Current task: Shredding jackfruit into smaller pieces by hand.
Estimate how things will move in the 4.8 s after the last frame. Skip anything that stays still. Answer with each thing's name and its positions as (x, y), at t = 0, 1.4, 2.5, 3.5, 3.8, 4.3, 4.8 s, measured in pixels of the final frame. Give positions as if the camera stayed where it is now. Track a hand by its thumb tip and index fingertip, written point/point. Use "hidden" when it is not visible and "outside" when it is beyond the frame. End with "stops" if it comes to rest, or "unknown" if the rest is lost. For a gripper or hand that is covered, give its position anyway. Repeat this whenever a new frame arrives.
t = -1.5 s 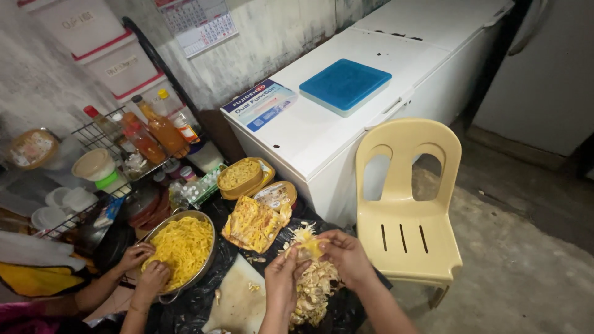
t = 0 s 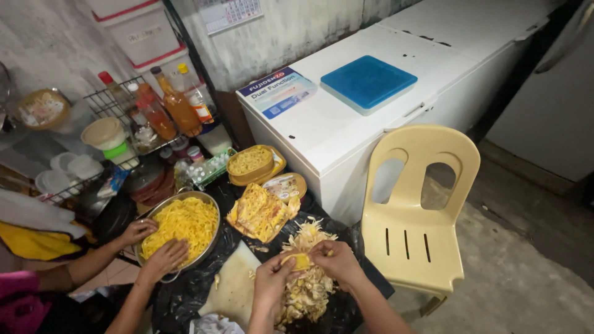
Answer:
yellow jackfruit pod: (298, 262) (272, 269) hidden hidden hidden hidden hidden
jackfruit rind with pale stringy fibres: (307, 278) (307, 278) (304, 263) (302, 270) (299, 276) (293, 285) (283, 284)
left hand: (293, 260)/(296, 252) (273, 270)/(273, 262) (289, 303)/(282, 290) (293, 328)/(275, 299) (305, 316)/(272, 290) (303, 309)/(277, 297) (269, 292)/(284, 286)
right hand: (310, 257)/(311, 256) (299, 233)/(279, 234) (331, 249)/(334, 246) (326, 260)/(329, 248) (325, 272)/(325, 257) (317, 288)/(302, 259) (296, 304)/(292, 278)

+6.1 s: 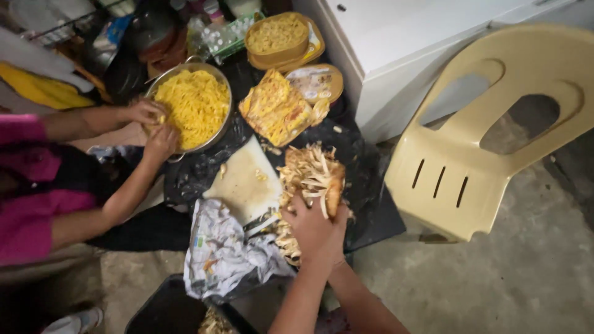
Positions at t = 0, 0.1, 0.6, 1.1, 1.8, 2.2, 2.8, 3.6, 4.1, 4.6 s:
jackfruit rind with pale stringy fibres: (311, 190) (289, 201) (173, 325) outside outside hidden hidden hidden hidden hidden
large yellow-orange jackfruit chunk: (280, 110) (280, 110) (280, 110) (280, 110) (280, 110) (280, 110) (257, 106) (284, 133) (336, 157) (331, 156)
left hand: (344, 208)/(322, 195) (321, 223)/(297, 208) (201, 324)/(179, 320) (227, 292)/(222, 280) (308, 216)/(310, 209) (290, 169)/(279, 163) (246, 125)/(245, 125) (264, 161)/(266, 152) (314, 162)/(303, 152) (335, 191)/(333, 177)
right hand: (308, 230)/(297, 223) (291, 239)/(278, 230) (210, 321)/(194, 328) (230, 293)/(228, 295) (335, 209)/(321, 203) (330, 176)/(329, 167) (294, 109)/(298, 112) (311, 169)/(316, 160) (336, 199)/(336, 196) (344, 189)/(340, 184)

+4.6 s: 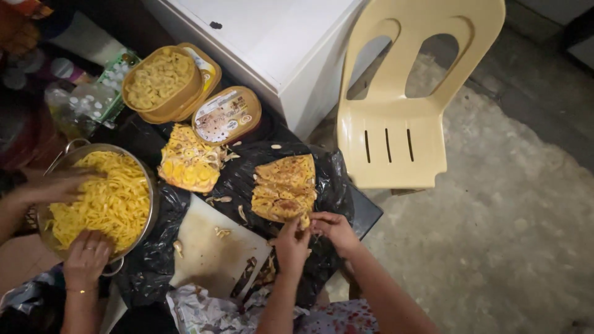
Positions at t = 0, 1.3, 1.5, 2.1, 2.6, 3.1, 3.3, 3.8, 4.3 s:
left hand: (307, 230)/(299, 215) (300, 226)/(295, 215) (318, 234)/(310, 223) (301, 235)/(297, 230) (294, 243)/(295, 236) (330, 244)/(328, 226) (326, 238)/(322, 228) (300, 224)/(301, 218) (303, 229)/(303, 212)
right hand: (315, 223)/(309, 217) (315, 229)/(313, 233) (319, 233)/(316, 233) (323, 234)/(323, 238) (330, 230)/(330, 235) (330, 234)/(325, 233) (323, 236)/(323, 234) (330, 220)/(331, 217) (311, 238)/(307, 232)

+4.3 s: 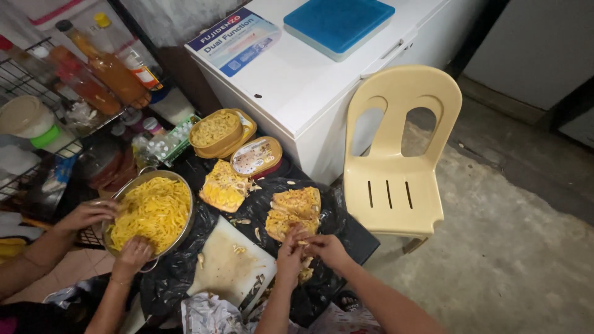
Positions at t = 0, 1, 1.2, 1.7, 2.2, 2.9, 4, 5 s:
yellow jackfruit pod: (301, 240) (298, 246) (300, 247) (287, 247) (288, 244) (226, 236) hidden hidden
left hand: (301, 241)/(301, 227) (296, 247)/(298, 246) (300, 247)/(297, 245) (280, 248)/(286, 248) (283, 245)/(288, 246) (223, 239)/(226, 242) (252, 240)/(251, 240) (145, 215)/(135, 216)
right hand: (307, 247)/(303, 244) (303, 246)/(305, 237) (307, 241)/(307, 239) (324, 236)/(326, 238) (295, 254)/(301, 246) (287, 250)/(287, 246) (308, 253)/(310, 253) (310, 252)/(310, 248)

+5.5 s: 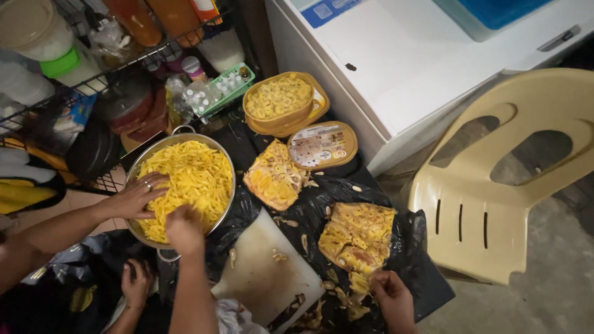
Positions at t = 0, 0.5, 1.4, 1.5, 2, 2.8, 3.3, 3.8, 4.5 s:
yellow jackfruit pod: (359, 282) (359, 282) (365, 284) (363, 285) (373, 277) (418, 289) (410, 299) (402, 297) (393, 312)
left hand: (193, 212)/(187, 207) (256, 236)/(255, 227) (356, 285)/(357, 276) (353, 284)/(352, 279) (369, 278)/(366, 273) (404, 296)/(401, 285) (398, 308)/(396, 294) (404, 313)/(395, 283) (378, 306)/(385, 288)
right hand: (374, 281)/(375, 278) (369, 284)/(369, 277) (374, 294)/(378, 278) (373, 301)/(378, 285) (375, 292)/(379, 289) (437, 310)/(429, 297) (436, 306)/(426, 299) (420, 321)/(417, 311) outside/(417, 320)

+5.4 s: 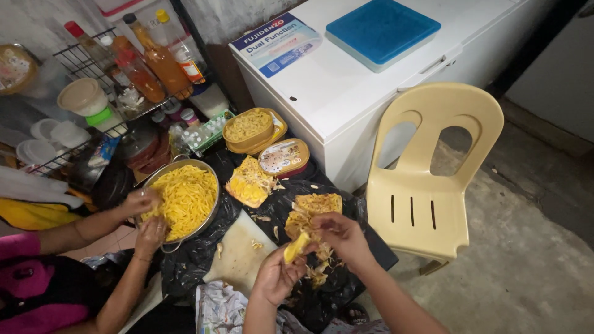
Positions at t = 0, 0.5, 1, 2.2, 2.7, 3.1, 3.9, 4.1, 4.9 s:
yellow jackfruit pod: (296, 248) (299, 256) (285, 254) (303, 241) (307, 244) (310, 245) (317, 243) (318, 245) (294, 244)
left hand: (289, 244)/(304, 239) (296, 254)/(310, 247) (280, 254)/(294, 253) (302, 246)/(299, 237) (298, 241)/(302, 236) (308, 241)/(307, 240) (317, 245)/(316, 241) (313, 252)/(319, 242) (288, 239)/(298, 231)
right hand: (319, 234)/(315, 220) (315, 239)/(314, 236) (322, 233)/(319, 230) (311, 243)/(309, 233) (313, 244)/(315, 236) (316, 250)/(312, 236) (320, 247)/(326, 242) (327, 247)/(329, 241) (317, 245)/(317, 235)

